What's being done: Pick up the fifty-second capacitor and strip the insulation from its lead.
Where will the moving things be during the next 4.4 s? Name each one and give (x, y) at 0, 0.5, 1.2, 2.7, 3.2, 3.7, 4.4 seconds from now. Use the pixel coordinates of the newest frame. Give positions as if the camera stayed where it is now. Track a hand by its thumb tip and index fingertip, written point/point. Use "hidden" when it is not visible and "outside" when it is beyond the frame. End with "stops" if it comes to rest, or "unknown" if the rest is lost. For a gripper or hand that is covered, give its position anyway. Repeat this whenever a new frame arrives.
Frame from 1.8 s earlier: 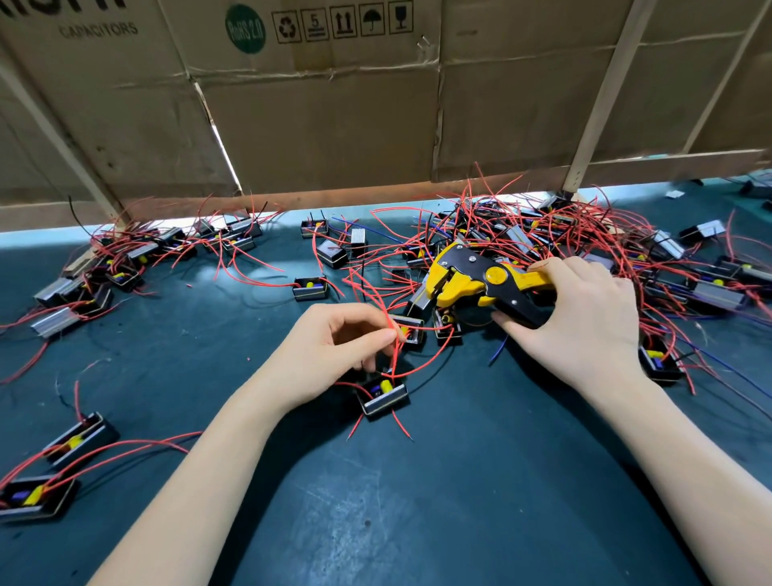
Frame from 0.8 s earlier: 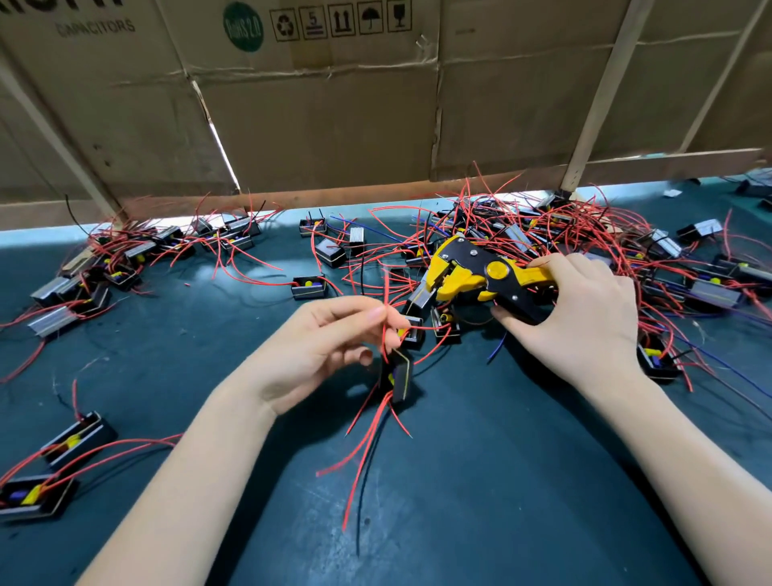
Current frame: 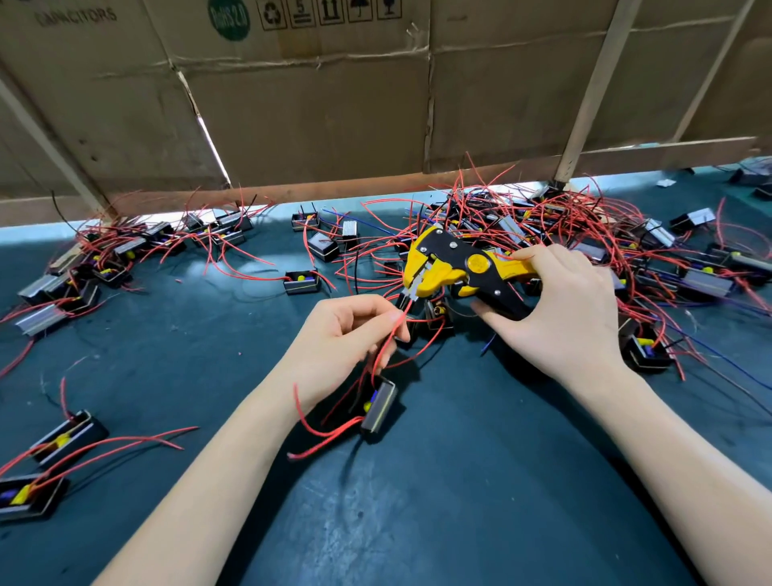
black capacitor with red leads: (379, 408) (371, 412) (364, 402) (359, 399) (356, 397) (399, 359) (399, 359)
left hand: (397, 314)/(405, 341) (401, 315)/(405, 346) (406, 323)/(404, 347) (397, 319)/(398, 329) (383, 322)/(378, 330) (200, 265)/(201, 236) (151, 296)/(116, 289)
right hand: (476, 300)/(513, 269) (474, 297)/(515, 282) (475, 303)/(512, 272) (474, 306)/(509, 290) (485, 294)/(524, 266) (485, 293)/(525, 264) (478, 303)/(516, 272)

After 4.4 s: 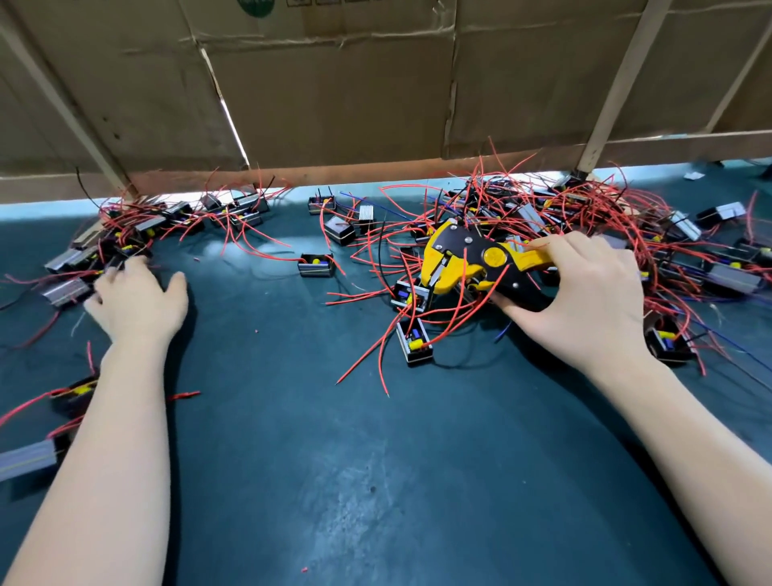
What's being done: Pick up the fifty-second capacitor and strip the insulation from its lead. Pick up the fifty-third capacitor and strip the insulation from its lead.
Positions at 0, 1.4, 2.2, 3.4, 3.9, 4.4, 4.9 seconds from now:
yellow and black wire stripper: (479, 261) (476, 264) (482, 263) (487, 239) (476, 255) (482, 260) (483, 254)
black capacitor with red leads: hidden (255, 314) (328, 324) (379, 302) (414, 324) (391, 347) (409, 267)
left hand: (171, 273)/(138, 265) (277, 289)/(256, 293) (337, 341)/(346, 316) (405, 272)/(406, 284) (430, 292)/(427, 307) (397, 380)/(399, 314) (423, 278)/(421, 269)
right hand: (496, 290)/(536, 260) (498, 294)/(537, 259) (498, 295)/(537, 264) (496, 274)/(546, 249) (491, 284)/(542, 263) stops

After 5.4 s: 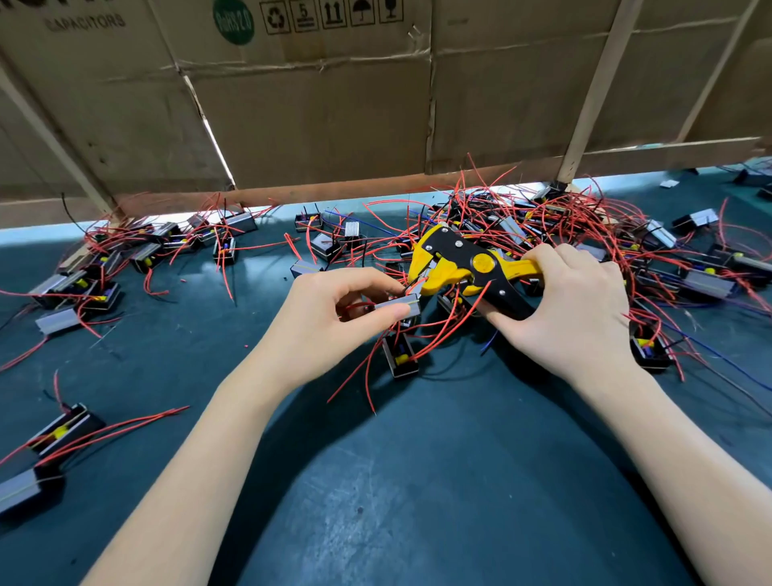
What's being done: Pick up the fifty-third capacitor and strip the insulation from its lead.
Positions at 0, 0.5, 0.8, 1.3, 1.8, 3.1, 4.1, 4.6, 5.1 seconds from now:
black capacitor with red leads: (399, 309) (398, 315) (399, 318) (396, 318) (401, 302) (398, 312) (399, 316) (386, 287) (382, 275)
black capacitor with red leads: (103, 297) (103, 297) (103, 297) (103, 297) (103, 297) (103, 297) (103, 297) (103, 297) (159, 323)
left hand: (401, 309)/(403, 298) (403, 313)/(405, 307) (402, 316)/(404, 311) (398, 313)/(400, 311) (403, 304)/(395, 295) (404, 309)/(392, 303) (405, 315)/(391, 300) (380, 308)/(379, 270) (144, 298)/(105, 281)

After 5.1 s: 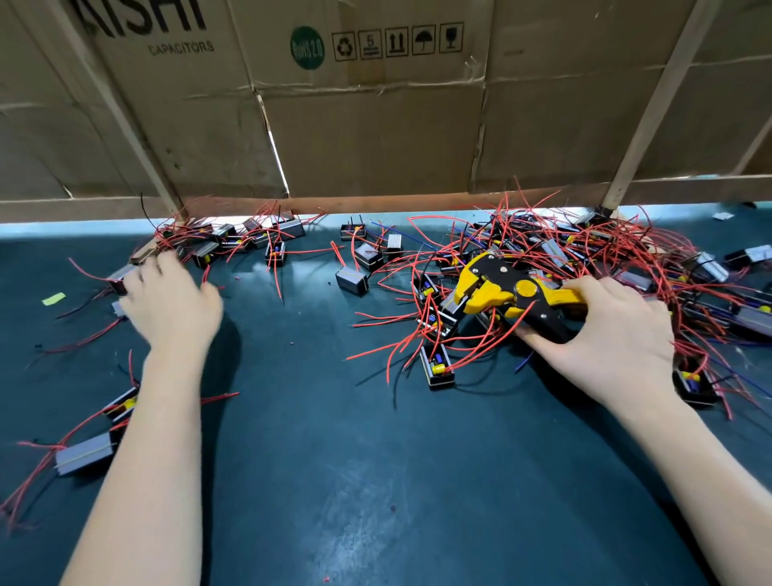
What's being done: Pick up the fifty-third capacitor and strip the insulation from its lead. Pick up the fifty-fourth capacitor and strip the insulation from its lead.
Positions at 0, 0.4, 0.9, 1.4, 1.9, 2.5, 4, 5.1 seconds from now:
yellow and black wire stripper: (509, 289) (510, 290) (512, 290) (510, 292) (513, 284) (514, 285) (512, 280) (522, 272)
black capacitor with red leads: (241, 322) (292, 351) (363, 391) (371, 385) (424, 284) (420, 269) (439, 334) (430, 332)
left hand: (205, 291)/(174, 274) (224, 299)/(226, 299) (346, 321)/(352, 326) (367, 402)/(382, 379) (419, 301)/(428, 273) (423, 284)/(421, 257) (442, 302)/(447, 317) (443, 307)/(443, 312)
right hand: (516, 325)/(561, 302) (515, 324)/(561, 301) (518, 324)/(564, 300) (516, 326)/(563, 303) (521, 318)/(565, 301) (518, 317)/(564, 300) (515, 317)/(560, 296) (526, 308)/(573, 291)

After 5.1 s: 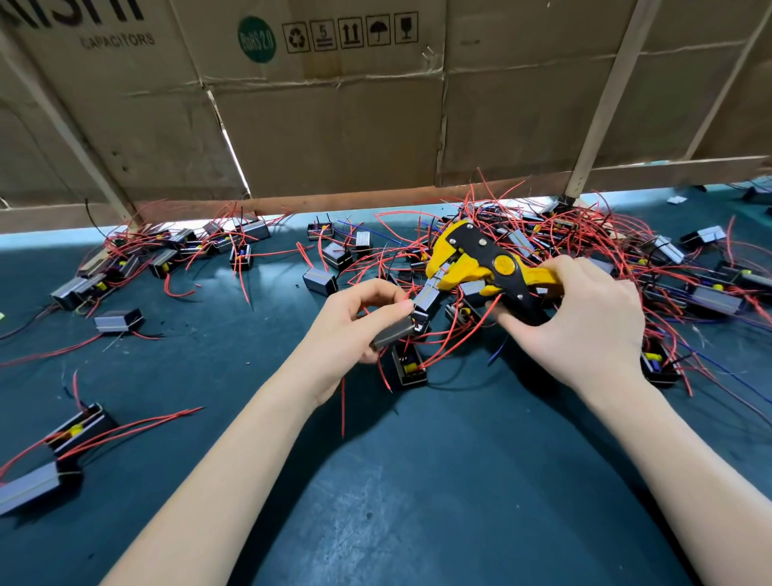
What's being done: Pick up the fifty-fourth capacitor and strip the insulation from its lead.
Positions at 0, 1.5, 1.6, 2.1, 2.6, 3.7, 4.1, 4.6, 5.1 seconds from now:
yellow and black wire stripper: (487, 263) (467, 283) (467, 284) (469, 283) (472, 284) (469, 280) (470, 279) (472, 280) (465, 283)
black capacitor with red leads: (393, 332) (407, 346) (404, 343) (399, 336) (404, 348) (403, 342) (400, 340) stops
left hand: (410, 304)/(410, 310) (413, 319)/(409, 320) (417, 316)/(407, 320) (411, 317)/(397, 319) (426, 350)/(409, 338) (408, 318)/(409, 324) (405, 316)/(409, 321) (398, 308)/(402, 312) (403, 311)/(406, 316)
right hand: (493, 300)/(538, 280) (478, 321)/(524, 295) (478, 322)/(525, 296) (481, 318)/(525, 292) (482, 319)/(526, 294) (479, 319)/(520, 294) (480, 313)/(526, 296) (479, 315)/(525, 297) (474, 317)/(518, 301)

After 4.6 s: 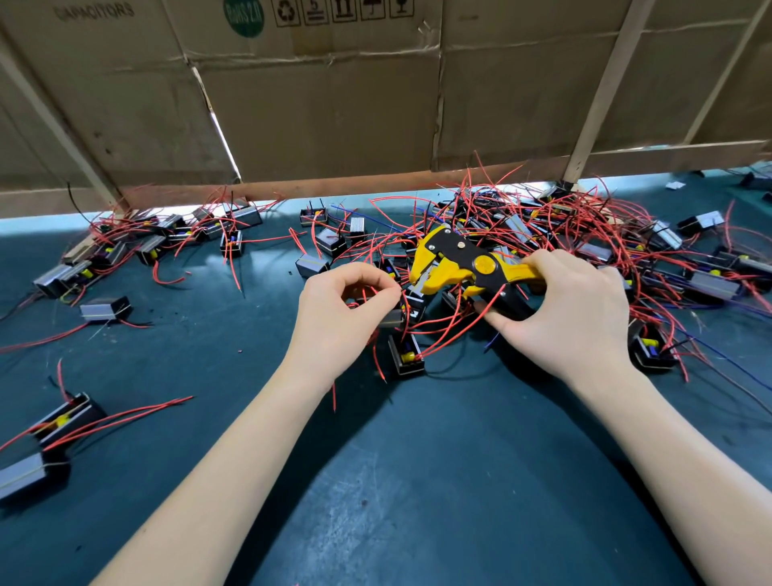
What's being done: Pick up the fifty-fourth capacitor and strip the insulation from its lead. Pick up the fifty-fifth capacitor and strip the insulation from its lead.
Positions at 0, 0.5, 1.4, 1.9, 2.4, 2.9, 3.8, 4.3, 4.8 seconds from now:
black capacitor with red leads: (407, 354) (407, 354) (407, 354) (407, 354) (402, 359) (394, 368) (392, 370) (386, 370) (385, 356)
black capacitor with red leads: (391, 318) (394, 322) (396, 297) hidden hidden hidden hidden hidden hidden
left hand: (394, 294)/(398, 298) (399, 297)/(402, 302) (347, 280)/(331, 254) (403, 329)/(404, 329) (423, 327)/(424, 322) (417, 329)/(420, 330) (417, 331)/(422, 315) (408, 327)/(424, 305) (406, 318)/(418, 308)
right hand: (477, 301)/(523, 283) (472, 303)/(516, 287) (485, 290)/(529, 268) (482, 292)/(527, 271) stops

